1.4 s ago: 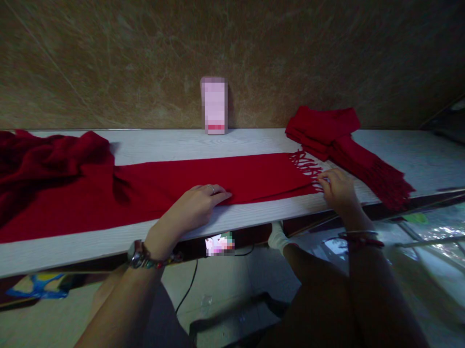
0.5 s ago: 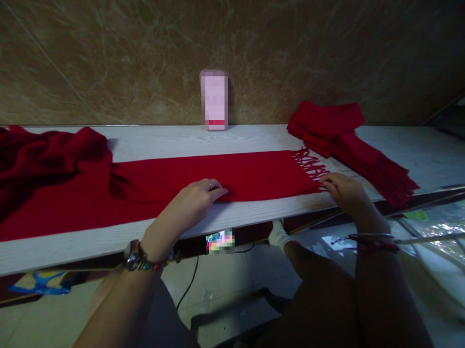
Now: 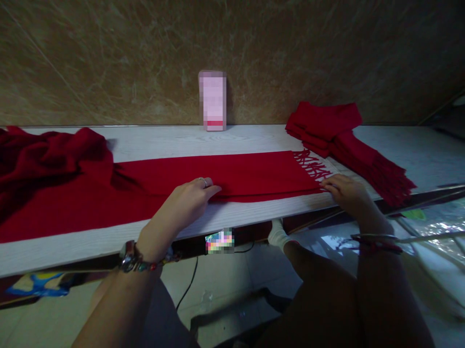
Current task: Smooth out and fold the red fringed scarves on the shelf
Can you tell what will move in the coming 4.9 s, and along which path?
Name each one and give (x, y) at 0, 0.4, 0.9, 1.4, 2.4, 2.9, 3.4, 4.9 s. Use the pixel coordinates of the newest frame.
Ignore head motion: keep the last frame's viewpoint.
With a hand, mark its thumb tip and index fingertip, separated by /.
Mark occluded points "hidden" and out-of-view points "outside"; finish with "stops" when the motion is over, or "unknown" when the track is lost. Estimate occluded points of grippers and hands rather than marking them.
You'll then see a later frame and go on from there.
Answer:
left hand: (206, 193)/(219, 189) (210, 202)/(222, 199) (216, 208)/(225, 202) (244, 195)/(243, 179) (245, 190)/(242, 170) unknown
right hand: (323, 185)/(320, 190) (327, 184)/(320, 190) (331, 190)/(320, 194) (287, 185)/(279, 175) (316, 174)/(314, 166) (276, 174)/(274, 164) (291, 166)/(289, 155) (311, 159)/(311, 157)

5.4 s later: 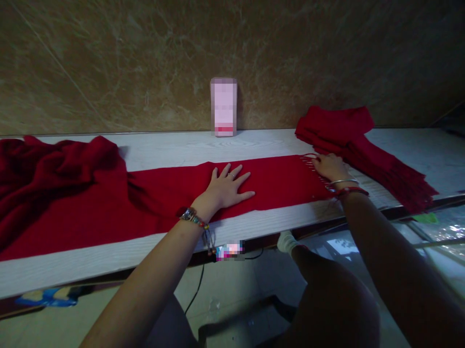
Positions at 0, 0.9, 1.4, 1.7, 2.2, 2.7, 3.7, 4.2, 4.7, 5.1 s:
right hand: (312, 161)/(314, 159) (302, 177)/(298, 168) (308, 183)/(302, 173) (317, 179)/(312, 170) (255, 186)/(250, 173) (261, 185)/(257, 172) (217, 213)/(205, 200) stops

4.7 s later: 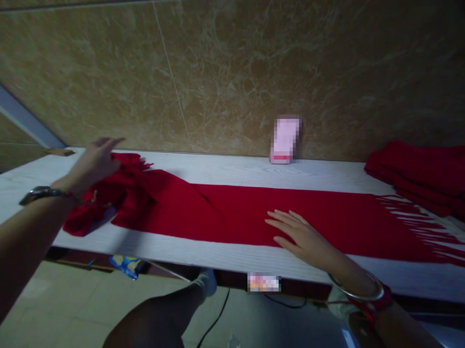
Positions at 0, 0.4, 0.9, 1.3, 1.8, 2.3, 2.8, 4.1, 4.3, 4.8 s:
red fringed scarf: (218, 213) (217, 213) (215, 211) (212, 212) (210, 211) (210, 206) (208, 205) (219, 206) stops
left hand: (123, 161)/(125, 146) (164, 193)/(183, 188) (158, 197)/(175, 192) (160, 195)/(169, 193) (164, 194)/(172, 194) (148, 187)/(160, 185) (138, 213)/(156, 209) (246, 213)/(248, 199) (241, 211)/(240, 196) (260, 203)/(251, 188)
right hand: (273, 237)/(262, 222) (272, 237)/(260, 223) (228, 231)/(221, 229) (233, 227)/(217, 226) (234, 223)/(222, 221) (240, 215)/(227, 213) (238, 229)/(223, 227) (275, 225)/(267, 209) (286, 223)/(277, 207) (296, 219)/(287, 203)

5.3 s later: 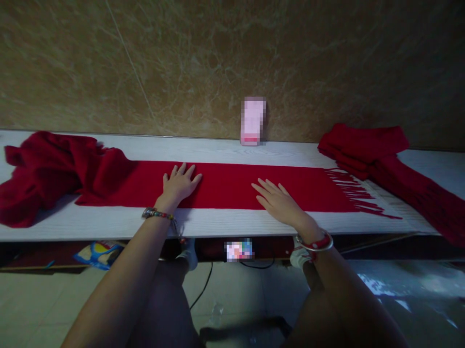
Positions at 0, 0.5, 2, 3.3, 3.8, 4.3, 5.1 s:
left hand: (199, 174)/(193, 166) (182, 172)/(174, 165) (203, 185)/(199, 174) (223, 189)/(223, 177) (237, 185)/(233, 173) (266, 175)/(267, 168) (266, 170)/(264, 165)
right hand: (258, 197)/(250, 185) (222, 180)/(222, 166) (216, 200)/(217, 184) (276, 195)/(270, 183) (291, 205)/(280, 196) (278, 211)/(269, 207) (280, 207)/(270, 203)

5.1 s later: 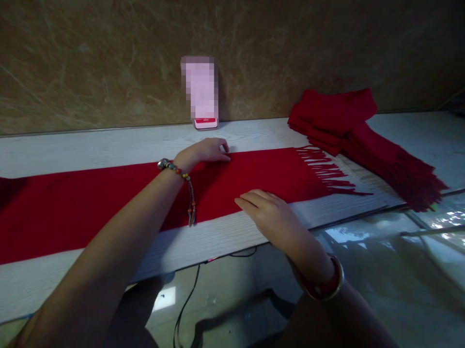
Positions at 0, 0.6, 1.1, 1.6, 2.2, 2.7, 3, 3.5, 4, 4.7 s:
red fringed scarf: (116, 198) (104, 200) (101, 203) (99, 203) (91, 207) (154, 193) (156, 193) (155, 193) (137, 197) (143, 194)
left hand: (228, 160)/(227, 154) (210, 160)/(212, 161) (210, 158)/(213, 160) (213, 158)/(217, 154) (240, 126)/(245, 124) (299, 138)/(302, 138) (297, 146)/(298, 147) (295, 195)/(287, 175) (286, 187)/(279, 169) (265, 176)/(254, 161)
right hand: (245, 208)/(234, 204) (222, 210)/(219, 212) (222, 208)/(221, 215) (221, 210)/(222, 218) (275, 180)/(258, 174) (347, 181)/(329, 174) (334, 189)/(316, 182) (330, 189)/(308, 182) (329, 185)/(307, 171) (288, 161)/(282, 152)

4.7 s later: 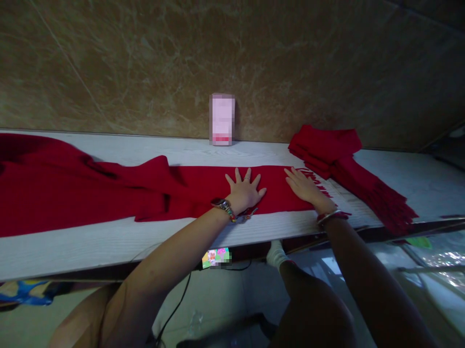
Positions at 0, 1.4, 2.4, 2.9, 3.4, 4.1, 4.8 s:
right hand: (286, 179)/(283, 171) (279, 184)/(276, 175) (278, 178)/(275, 169) (284, 176)/(281, 168) (285, 176)/(282, 169) (223, 197)/(216, 185) (225, 195)/(218, 186)

